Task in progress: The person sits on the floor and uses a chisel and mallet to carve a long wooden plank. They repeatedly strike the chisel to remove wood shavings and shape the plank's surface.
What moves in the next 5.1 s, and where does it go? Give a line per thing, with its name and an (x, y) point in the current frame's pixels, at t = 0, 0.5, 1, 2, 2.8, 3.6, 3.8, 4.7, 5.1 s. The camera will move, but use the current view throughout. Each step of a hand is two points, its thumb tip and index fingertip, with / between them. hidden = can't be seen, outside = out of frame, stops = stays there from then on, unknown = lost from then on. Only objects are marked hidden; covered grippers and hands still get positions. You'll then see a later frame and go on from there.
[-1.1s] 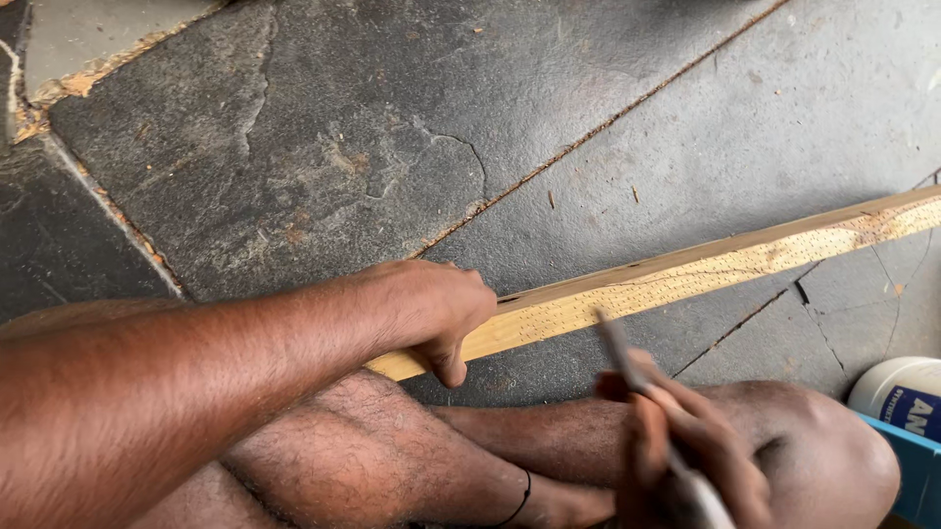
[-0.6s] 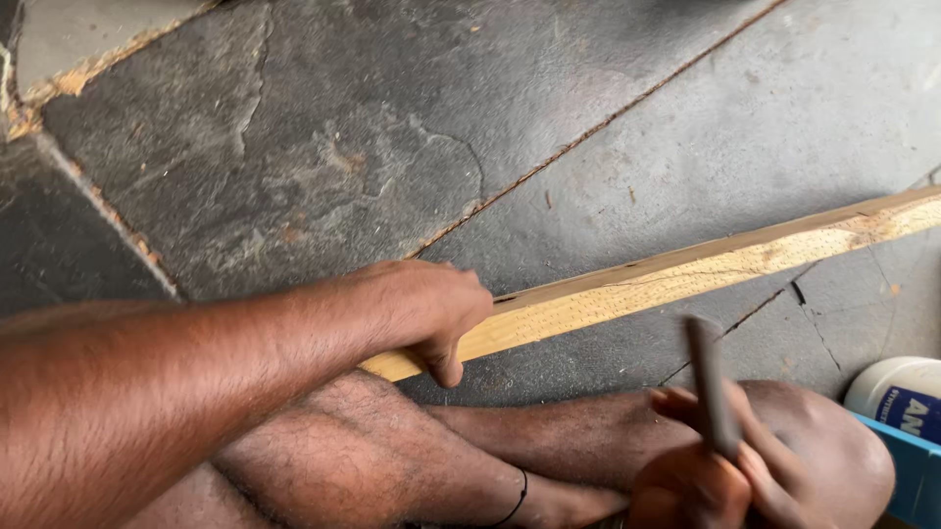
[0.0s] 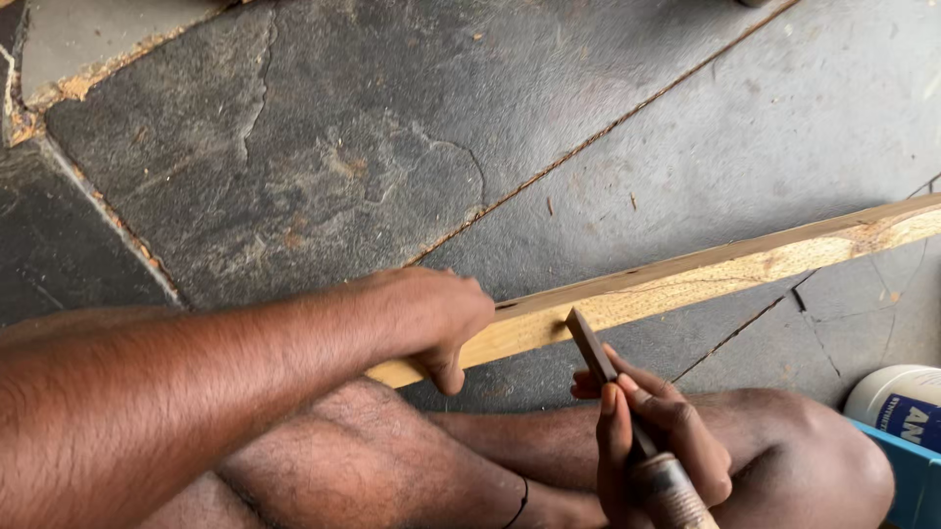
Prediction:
wooden-handled chisel: (651, 458) (669, 452) (705, 499) (711, 503) outside (737, 478) (719, 460) (695, 445) outside
long wooden plank: (632, 295) (638, 293) (632, 293) (656, 306) (689, 318) (618, 284) (648, 276) (646, 281) (650, 285)
left hand: (445, 394)/(447, 344) (443, 390)/(444, 345) (444, 390)/(445, 346) (445, 400)/(447, 353) (506, 361)/(508, 304) (454, 306)/(471, 293) (502, 297)/(523, 274) (504, 311)/(513, 286) (504, 303)/(511, 287)
right hand: (625, 387)/(635, 368) (624, 391)/(630, 381) (627, 396)/(628, 394) (687, 440)/(695, 429) (761, 491)/(782, 477) (700, 401)/(702, 409) (686, 384)/(690, 391) (658, 386)/(670, 400) (691, 396)/(683, 402)

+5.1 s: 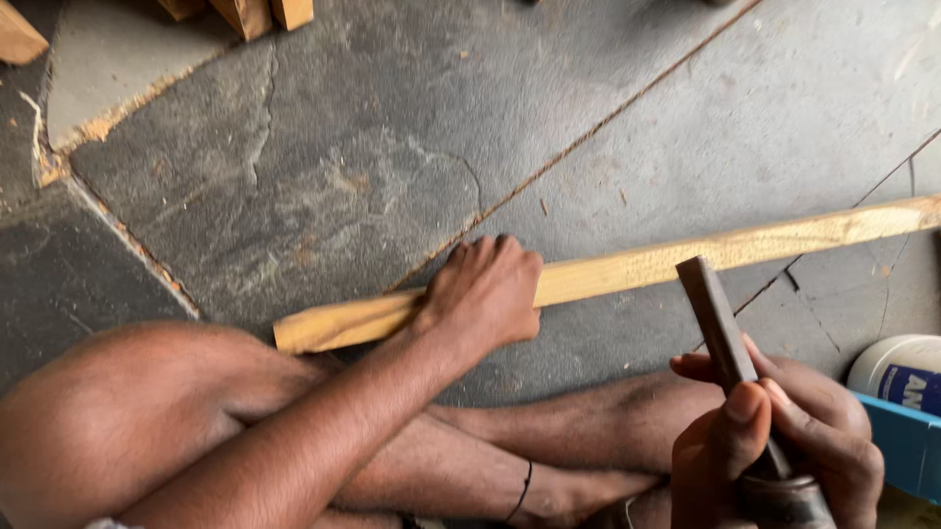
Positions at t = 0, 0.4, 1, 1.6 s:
wooden-handled chisel: (775, 485) (730, 428) (668, 392) (723, 426)
right hand: (664, 349)/(659, 356) (652, 348)/(656, 363) (647, 319)/(640, 312) (652, 347)/(654, 351)

